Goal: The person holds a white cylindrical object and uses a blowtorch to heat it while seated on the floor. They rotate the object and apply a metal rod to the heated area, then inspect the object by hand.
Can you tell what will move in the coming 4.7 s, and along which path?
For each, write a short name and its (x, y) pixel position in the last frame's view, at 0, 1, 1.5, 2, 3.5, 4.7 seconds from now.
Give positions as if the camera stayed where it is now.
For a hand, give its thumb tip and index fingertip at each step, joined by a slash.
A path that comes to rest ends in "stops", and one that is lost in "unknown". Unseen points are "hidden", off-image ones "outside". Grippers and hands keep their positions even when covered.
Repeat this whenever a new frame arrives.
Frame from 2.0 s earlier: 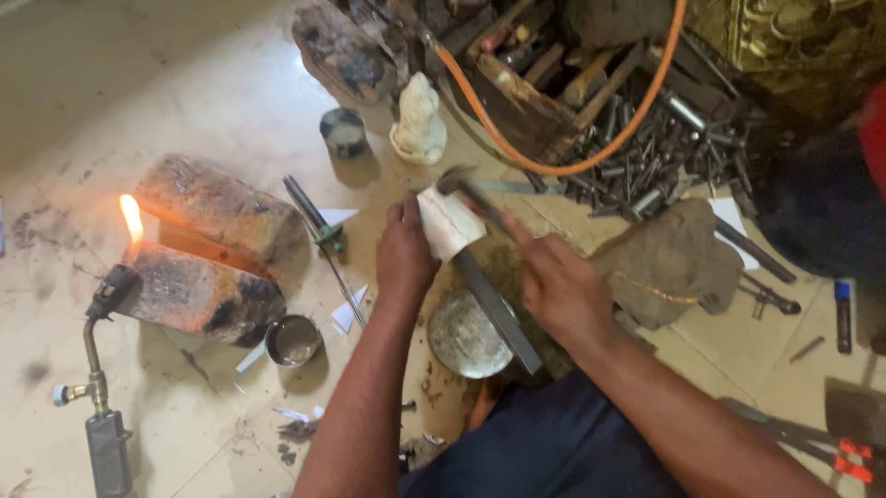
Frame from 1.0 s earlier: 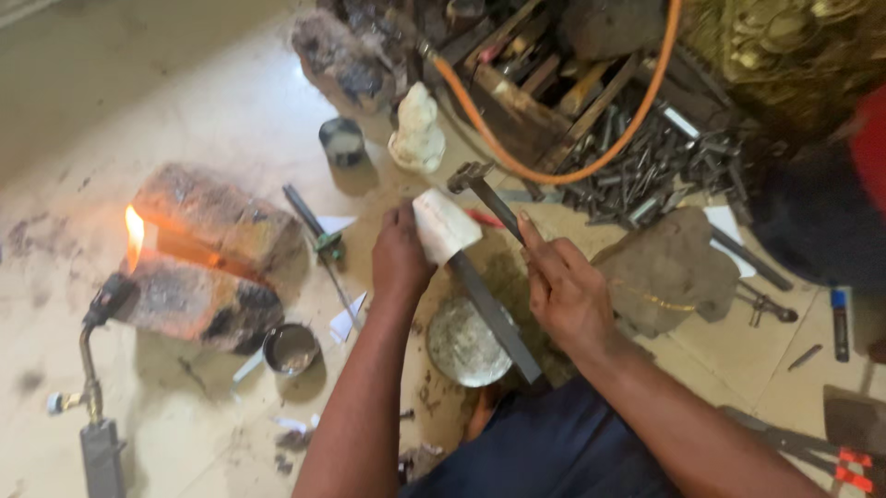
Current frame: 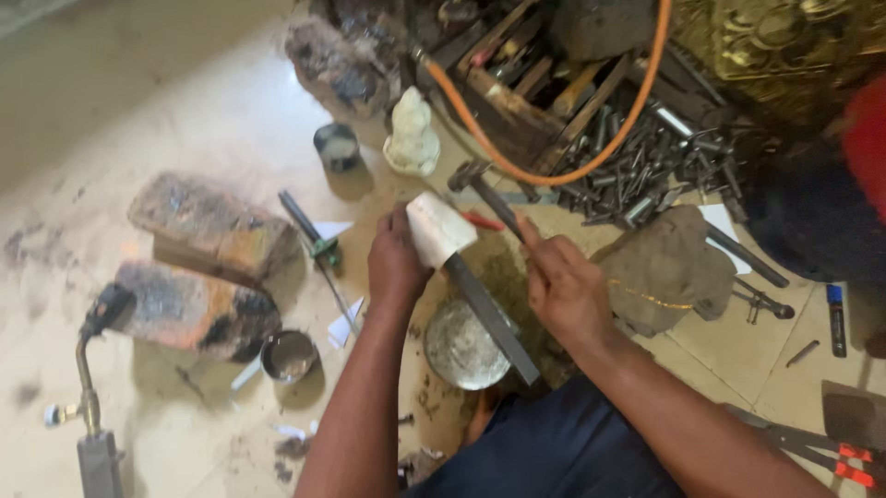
white metal cylinder: (439, 230) (427, 219) (428, 221) (431, 223) (435, 227) (361, 322)
small hammer: (491, 199) (484, 203) (486, 202) (483, 205) (477, 206) (565, 268)
left hand: (431, 248)/(409, 204) (427, 241)/(390, 193) (430, 251)/(390, 202) (431, 249)/(396, 199) (434, 255)/(396, 203) (355, 382)/(297, 291)
right hand: (537, 267)/(517, 217) (533, 268)/(513, 229) (531, 261)/(515, 232) (532, 266)/(512, 226) (521, 270)/(504, 224) (574, 270)/(565, 264)

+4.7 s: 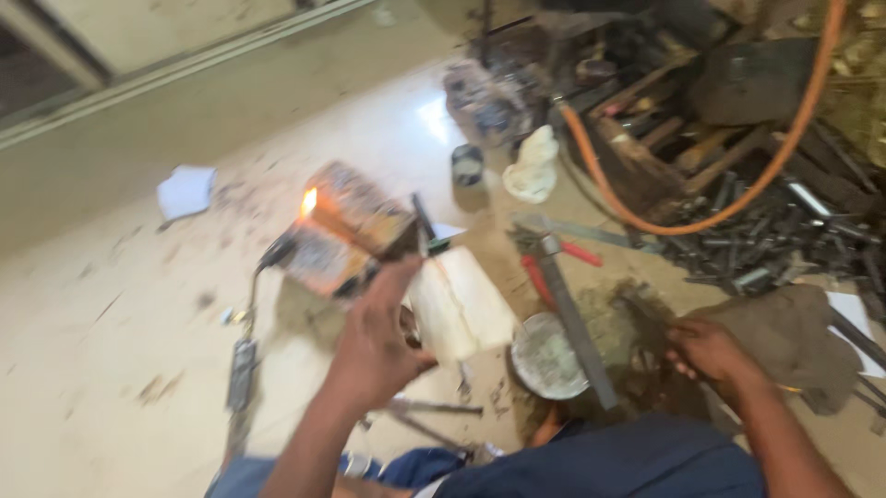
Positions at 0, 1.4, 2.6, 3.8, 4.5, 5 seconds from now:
white metal cylinder: (461, 304) (486, 476) (462, 480) (449, 466) (450, 479) (458, 468)
small hammer: (653, 321) (632, 360) stops
left hand: (444, 354)/(418, 265) outside/(437, 414) outside/(435, 448) (362, 455)/(430, 406) (364, 454)/(441, 411) (378, 472)/(434, 409)
right hand: (662, 325)/(653, 319) (523, 464)/(509, 403) outside/(482, 396) outside outside outside

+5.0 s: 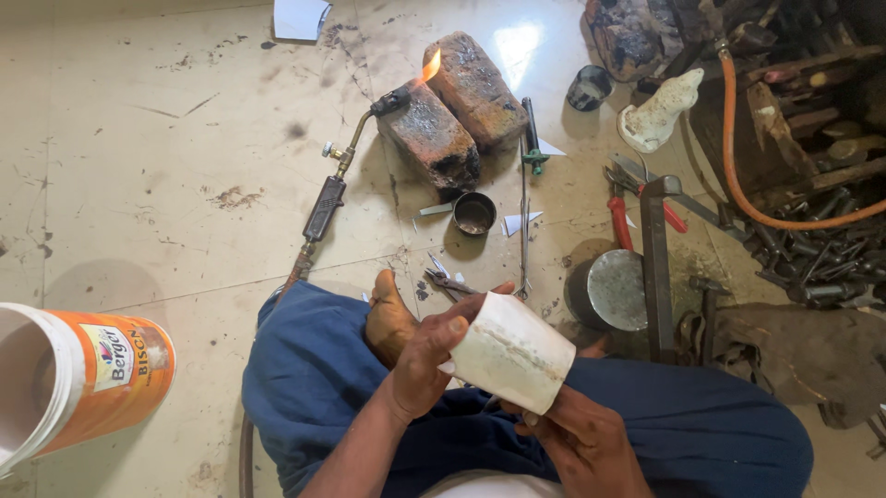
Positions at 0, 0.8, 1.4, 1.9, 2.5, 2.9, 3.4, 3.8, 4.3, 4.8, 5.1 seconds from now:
white metal cylinder: (511, 353) (521, 363) (555, 194) (624, 192) (624, 200) (625, 202) (628, 206) (620, 197) (615, 186) stops
small hammer: (707, 313) (707, 313) (689, 322) (683, 338) (730, 221) (690, 207) (692, 205) (686, 205) (691, 208) (707, 205) (673, 208)
left hand: (460, 322)/(507, 295) (479, 371)/(485, 312) (569, 190)/(536, 133) (640, 181)/(619, 150) (593, 230)/(614, 159) (598, 233)/(611, 164) (601, 239)/(614, 169) (599, 230)/(606, 159) (596, 218)/(600, 159) (591, 217)/(598, 147) (584, 222)/(594, 152)
right hand: (535, 418)/(517, 396) (549, 378)/(537, 376) (686, 350)/(688, 333) (681, 384)/(693, 371) (719, 277)/(746, 240) (695, 282)/(706, 226) (699, 282)/(715, 225) (686, 279)/(698, 225) (688, 281)/(697, 232) (695, 275)/(702, 240) (681, 284)/(696, 231)

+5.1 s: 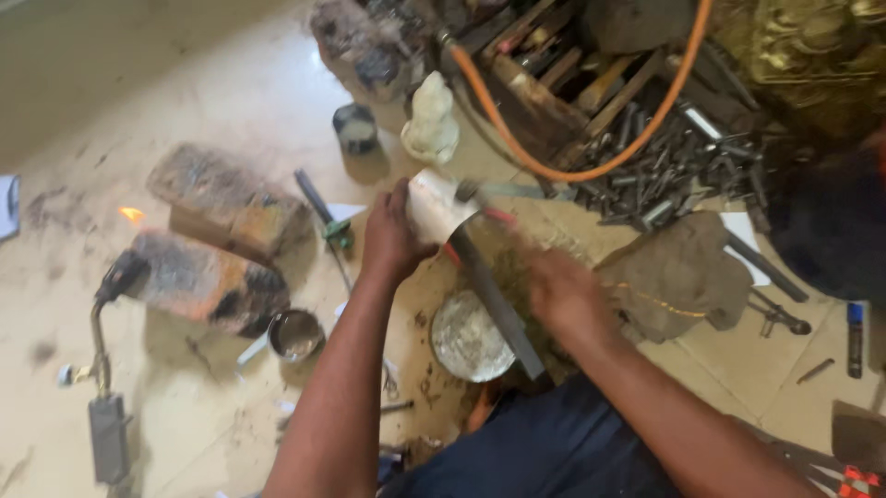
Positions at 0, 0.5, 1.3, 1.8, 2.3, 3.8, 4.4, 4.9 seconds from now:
left hand: (435, 251)/(405, 181) (433, 246)/(397, 180) (433, 245)/(399, 178) (430, 245)/(401, 177) (433, 247)/(404, 175) (428, 242)/(401, 174) (435, 237)/(409, 179) (446, 231)/(412, 179)

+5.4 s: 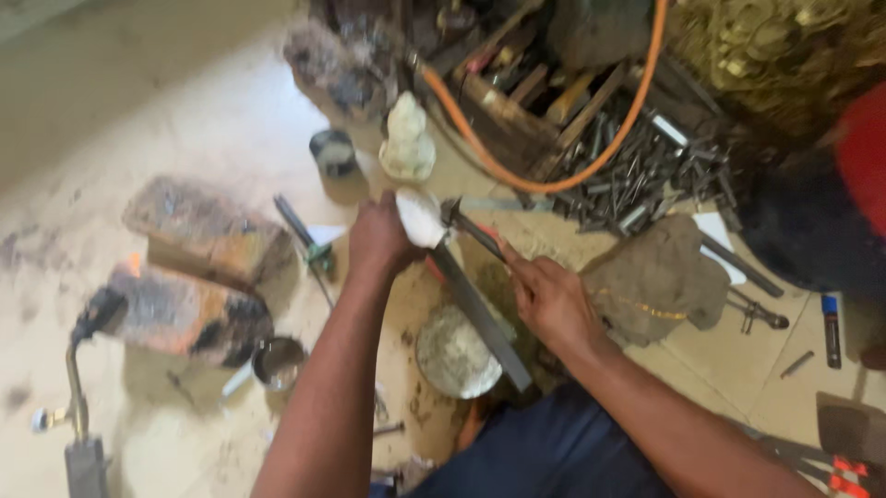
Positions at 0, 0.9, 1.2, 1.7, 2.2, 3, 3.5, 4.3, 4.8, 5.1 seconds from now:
white metal cylinder: (421, 219) (410, 219) (419, 220) (420, 223) (426, 226) (415, 218) (417, 220) (405, 224) (407, 221) (360, 198)
small hammer: (475, 232) (466, 239) (476, 226) (468, 229) (477, 222) (483, 213) (475, 219) (472, 234) (487, 224) (532, 249)
left hand: (426, 255)/(389, 200) (416, 259)/(381, 194) (415, 260)/(385, 191) (418, 265)/(391, 197) (421, 267)/(396, 198) (412, 255)/(377, 189) (410, 259)/(377, 191) (409, 263)/(372, 200) (404, 260)/(372, 196) (347, 237)/(328, 161)
right hand: (518, 275)/(504, 240) (511, 276)/(499, 243) (515, 270)/(506, 238) (515, 274)/(503, 241) (521, 272)/(510, 234) (516, 272)/(507, 238) (516, 276)/(500, 241) (516, 277)/(504, 239) (521, 262)/(515, 230) (561, 280)/(550, 247)

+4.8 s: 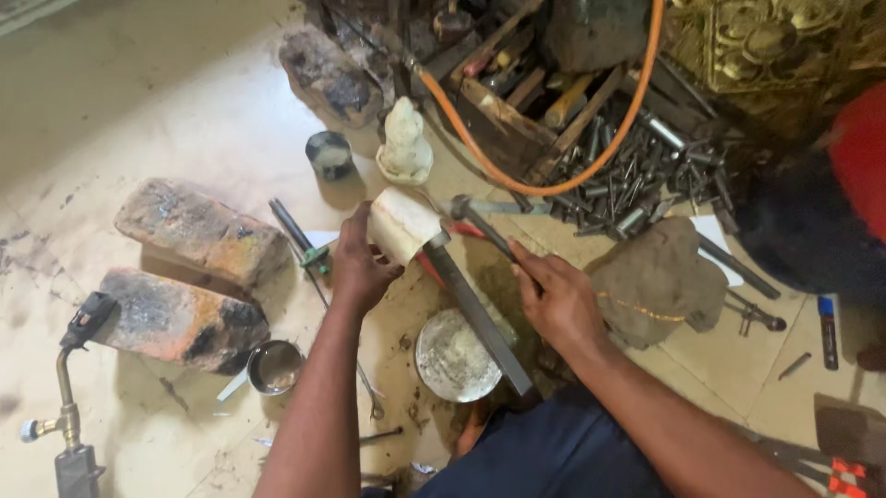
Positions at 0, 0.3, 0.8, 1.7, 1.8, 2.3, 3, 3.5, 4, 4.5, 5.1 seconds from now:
white metal cylinder: (404, 224) (357, 201) (369, 456) outside outside outside outside outside outside outside outside
small hammer: (486, 228) (530, 252) (521, 286) (486, 417) stops
left hand: (402, 264)/(369, 199) (344, 241)/(325, 165) outside/(310, 381) outside outside outside outside outside outside outside outside
right hand: (519, 266)/(514, 234) (560, 283)/(548, 250) (508, 307)/(506, 263) outside/(443, 459) outside/(444, 469) outside outside outside outside outside outside

